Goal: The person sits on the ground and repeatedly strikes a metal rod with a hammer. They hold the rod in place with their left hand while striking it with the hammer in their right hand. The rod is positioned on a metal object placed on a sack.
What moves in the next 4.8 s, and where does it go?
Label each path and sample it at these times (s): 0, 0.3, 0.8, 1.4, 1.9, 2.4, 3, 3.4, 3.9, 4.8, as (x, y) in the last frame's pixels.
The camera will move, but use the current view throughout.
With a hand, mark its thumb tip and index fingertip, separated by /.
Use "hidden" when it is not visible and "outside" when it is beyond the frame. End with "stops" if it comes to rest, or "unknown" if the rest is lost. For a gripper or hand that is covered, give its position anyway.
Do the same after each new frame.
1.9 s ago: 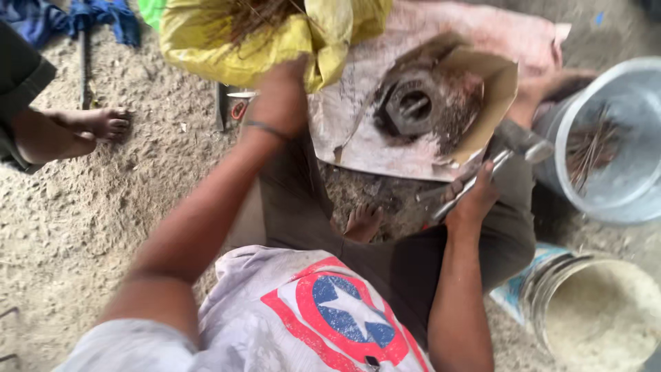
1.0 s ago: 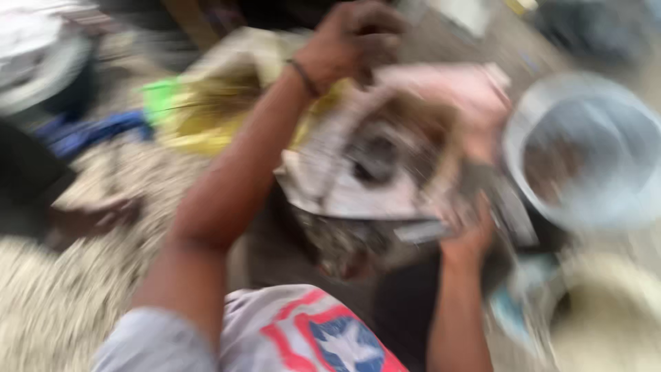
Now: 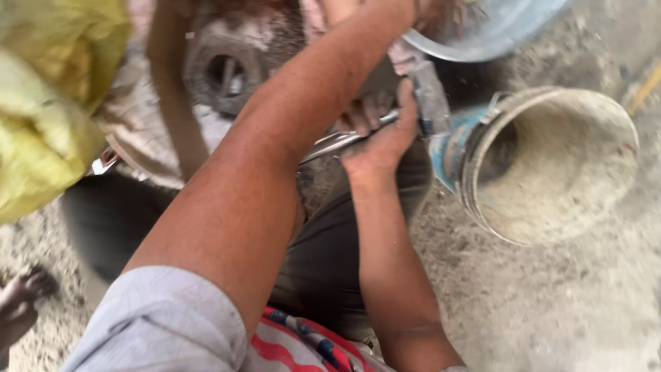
steel hammer: (390, 118) (377, 117) (324, 116) (240, 62) (235, 56) (262, 59) (261, 46) (248, 74) (247, 70) (248, 62)
thin rusty metal rod: hidden hidden (238, 104) (247, 103) (255, 100) (254, 100) (247, 101) stops
left hand: (415, 16)/(420, 13) (281, 61)/(289, 58) (232, 137)/(233, 135) (240, 138)/(247, 131) (250, 137)/(256, 131) (249, 136)/(256, 132) (240, 131)/(243, 124) (241, 135)/(242, 129) stops
right hand: (412, 82)/(388, 112) (407, 78)/(382, 112) (322, 82)/(324, 115) (215, 68)/(228, 61) (214, 50)/(232, 74) (255, 54)/(254, 83) (245, 60)/(258, 84) (237, 69)/(252, 101) (230, 64)/(246, 87) (229, 58)/(240, 76)

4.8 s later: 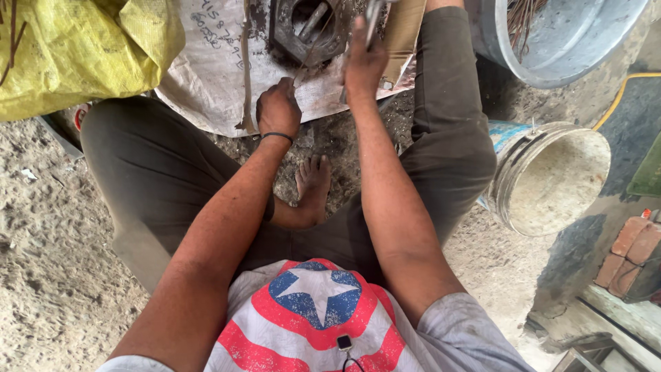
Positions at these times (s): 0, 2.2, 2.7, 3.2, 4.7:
steel hammer: (371, 21) (502, 109) (527, 111) (520, 106) (405, 26)
left hand: (290, 88)/(292, 83) outside unknown
right hand: (359, 9)/(349, 30) (543, 88)/(510, 99) (561, 105)/(525, 110) (558, 93)/(518, 102) (404, 28)/(384, 41)

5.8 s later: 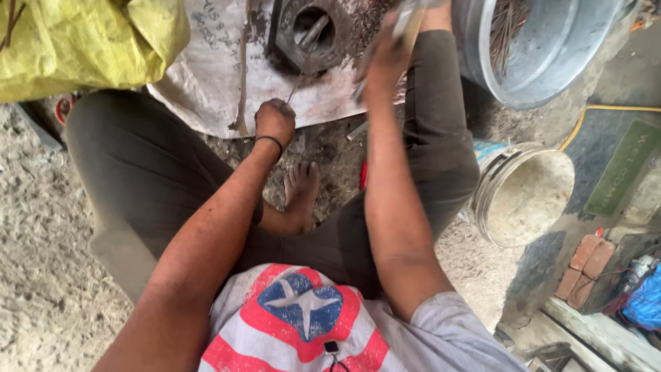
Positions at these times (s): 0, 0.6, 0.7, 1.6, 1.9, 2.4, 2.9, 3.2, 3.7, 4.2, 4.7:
steel hammer: (398, 29) (356, 31) (390, 25) (348, 44) (391, 35) (433, 53) (385, 53) (355, 42) (361, 41) (441, 107) (439, 91)
thin rusty metal rod: (299, 76) (299, 77) (299, 80) (299, 78) (302, 75) (299, 81) (301, 75) (291, 83) (289, 88) (297, 83) (289, 76)
right hand: (397, 5)/(377, 37) (354, 3)/(351, 49) outside/(373, 35) (335, 22)/(333, 56) (390, 18)/(371, 44) (442, 50)/(409, 66) (380, 27)/(364, 55) (345, 16)/(339, 43) (352, 22)/(348, 61) (446, 106)/(410, 122) (440, 91)/(408, 107)

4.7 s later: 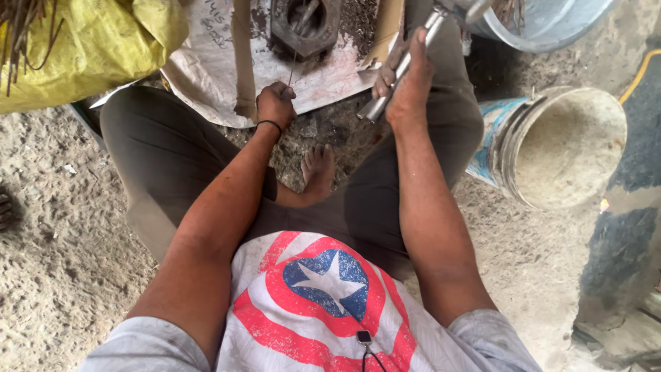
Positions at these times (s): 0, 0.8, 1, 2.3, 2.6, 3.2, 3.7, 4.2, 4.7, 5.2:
steel hammer: (426, 36) (443, 20) (445, 18) (490, 64) (469, 60) (429, 44) (374, 28) (343, 17) (367, 12) outside
thin rusty metal rod: hidden hidden hidden hidden hidden (298, 55) (309, 54) (309, 57) stops
left hand: (291, 86)/(294, 95) (142, 99)/(142, 93) (26, 77)/(45, 100) unknown
right hand: (424, 34)/(399, 61) (444, 25)/(413, 51) (447, 17)/(416, 47) (522, 42)/(491, 62) (505, 33)/(477, 55) (438, 7)/(427, 42) (363, 16)/(358, 46) outside/(331, 11) outside outside

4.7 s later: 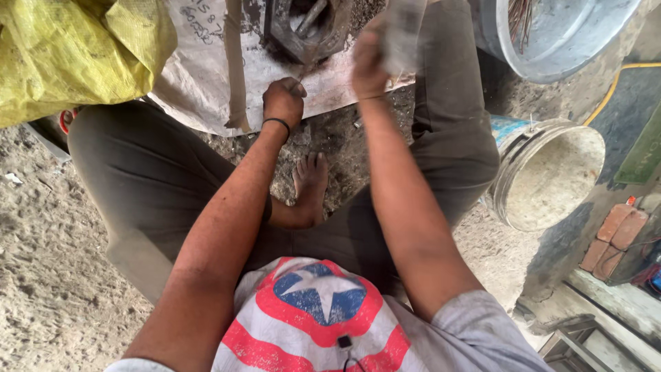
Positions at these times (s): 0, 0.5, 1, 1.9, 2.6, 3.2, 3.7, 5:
steel hammer: (384, 43) (415, 34) (407, 21) (373, 26) (389, 28) (404, 114) (398, 80) (439, 60)
thin rusty metal rod: (309, 62) (307, 63) (308, 63) (309, 64) (310, 63) (333, 66) hidden hidden
left hand: (299, 89)/(303, 93) (300, 88)/(304, 94) (301, 88)/(304, 94) (302, 86)/(305, 91) (304, 83)/(307, 86) (319, 83)/(321, 83) (275, 70)/(276, 55) outside
right hand: (361, 6)/(351, 18) (391, 0)/(375, 15) outside/(374, 20) outside/(359, 38) outside/(379, 26) (390, 105)/(390, 120) (387, 75)/(380, 98) (396, 2)/(384, 14)

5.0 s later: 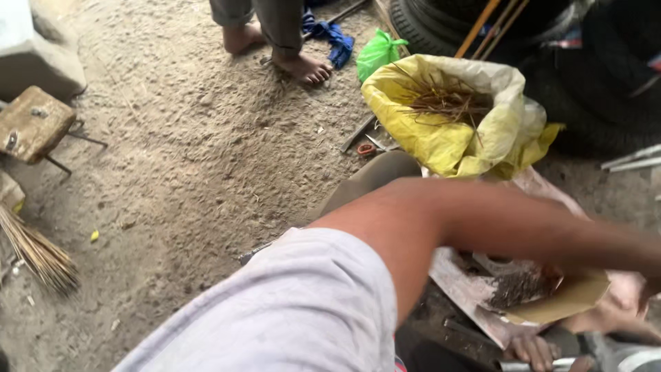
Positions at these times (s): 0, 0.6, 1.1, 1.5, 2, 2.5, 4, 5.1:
steel hammer: (558, 364) (550, 346) (475, 306) (481, 306) (536, 326) (528, 316) (541, 299) (561, 306)
thin rusty metal rod: hidden hidden hidden hidden (491, 261) (476, 267) hidden hidden
left hand: (621, 281)/(634, 276) outside unknown
right hand: (562, 304)/(546, 302) (568, 347)/(555, 337) (517, 294)/(510, 286) (518, 296)/(502, 297) (535, 310)/(517, 312) (514, 300)/(506, 311) (544, 282)/(523, 289) (565, 285)/(538, 290)

